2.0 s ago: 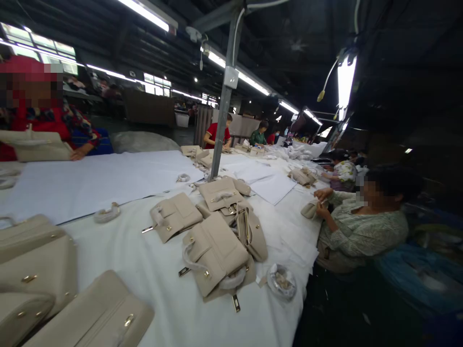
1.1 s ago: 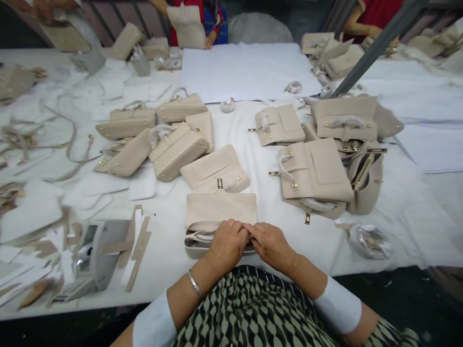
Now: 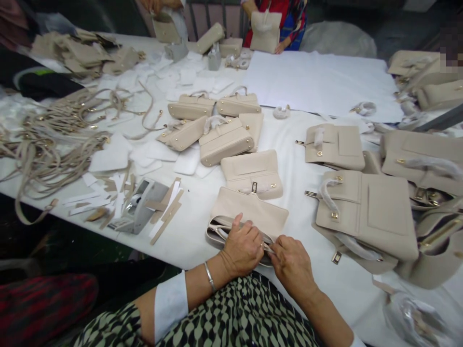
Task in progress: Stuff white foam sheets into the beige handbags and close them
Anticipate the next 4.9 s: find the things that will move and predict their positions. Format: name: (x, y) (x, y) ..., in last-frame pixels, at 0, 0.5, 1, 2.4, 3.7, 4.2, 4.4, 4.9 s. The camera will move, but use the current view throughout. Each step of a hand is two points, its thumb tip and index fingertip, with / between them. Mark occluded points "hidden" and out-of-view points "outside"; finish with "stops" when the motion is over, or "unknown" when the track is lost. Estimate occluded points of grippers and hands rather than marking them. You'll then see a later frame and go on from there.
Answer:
beige handbag with gold clasp: (246, 224) (248, 229) (240, 233) (444, 134) (375, 133) stops
beige handbag with gold clasp: (252, 174) (252, 174) (252, 174) (252, 174) (228, 207) (253, 201) (261, 191) (250, 202)
left hand: (265, 246)/(263, 238) (228, 230)/(230, 218) (209, 224)/(210, 222) (211, 216)/(212, 210) (208, 226)/(207, 223) (229, 204)/(234, 203) (235, 203)/(238, 205) (233, 213)/(235, 215)
right hand: (272, 250)/(271, 253) (266, 258)/(267, 264) (260, 263)/(261, 264) outside/(451, 150) (241, 224)/(240, 227) (283, 210)/(278, 206) (279, 202)/(273, 189) (255, 188)/(251, 188)

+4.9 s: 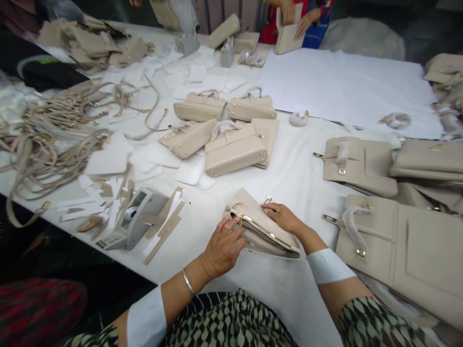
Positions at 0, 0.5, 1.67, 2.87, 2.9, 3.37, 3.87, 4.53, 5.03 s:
beige handbag with gold clasp: (262, 227) (271, 217) (265, 227) (262, 223) (262, 224) (268, 230) (269, 267) stops
white foam sheet: (190, 171) (190, 171) (190, 171) (192, 166) (192, 165) (215, 217) (264, 232) (255, 230) (257, 229)
left hand: (241, 243)/(244, 244) (227, 226)/(234, 217) (230, 221)/(234, 217) (189, 178)/(191, 172) (188, 177)/(191, 173) (189, 219)/(200, 217) (247, 218)/(254, 215) (239, 211)/(243, 209) (237, 211)/(240, 209)
right hand: (267, 209)/(262, 207) (243, 223)/(228, 215) (284, 262)/(281, 256) (268, 246)/(279, 252) (268, 246)/(279, 252) (256, 240)/(257, 219) (270, 241)/(265, 242) (281, 233)/(279, 222) (322, 257)/(309, 255)

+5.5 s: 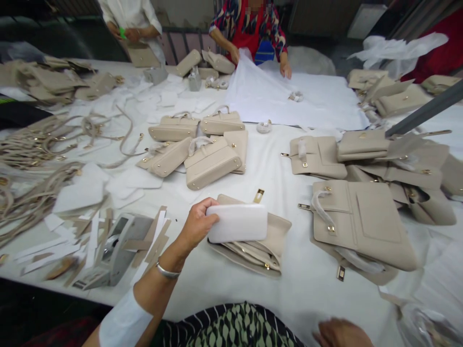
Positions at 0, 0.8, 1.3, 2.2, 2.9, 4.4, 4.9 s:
beige handbag with gold clasp: (252, 245) (252, 245) (252, 245) (256, 196) (245, 214) (257, 229) (254, 231)
white foam sheet: (239, 223) (251, 217) (255, 249) (289, 219) (272, 212) hidden (242, 250)
left hand: (217, 217)/(219, 211) (254, 241)/(231, 191) (250, 277)/(255, 231) (255, 200)/(253, 184) (234, 236)/(241, 235) (237, 256)/(244, 254) (237, 257)/(245, 253)

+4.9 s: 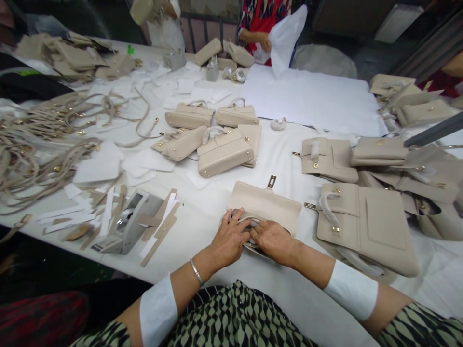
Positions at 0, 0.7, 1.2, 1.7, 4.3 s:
white foam sheet: (251, 234) (260, 241) (263, 236) (259, 235) hidden
left hand: (245, 241)/(252, 238) (247, 243)/(251, 241) (247, 241)/(254, 239) (244, 242)/(249, 241) (236, 232)/(249, 227)
right hand: (258, 238)/(254, 235) (268, 245)/(265, 237) (260, 238)/(272, 242) (262, 238)/(266, 242) (249, 242)/(242, 232)

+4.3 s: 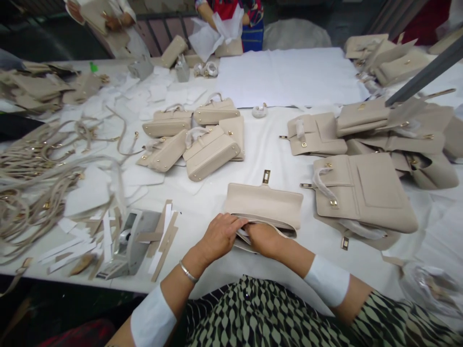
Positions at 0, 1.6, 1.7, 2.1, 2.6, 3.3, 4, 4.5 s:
beige handbag with gold clasp: (262, 216) (271, 223) (264, 217) (266, 219) stops
right hand: (250, 237)/(241, 228) (286, 228)/(282, 220) (292, 230)/(288, 226) (293, 228)/(289, 227) (298, 239)/(291, 230) (290, 243)/(287, 238) (292, 242)/(289, 240) (290, 250)/(287, 250)

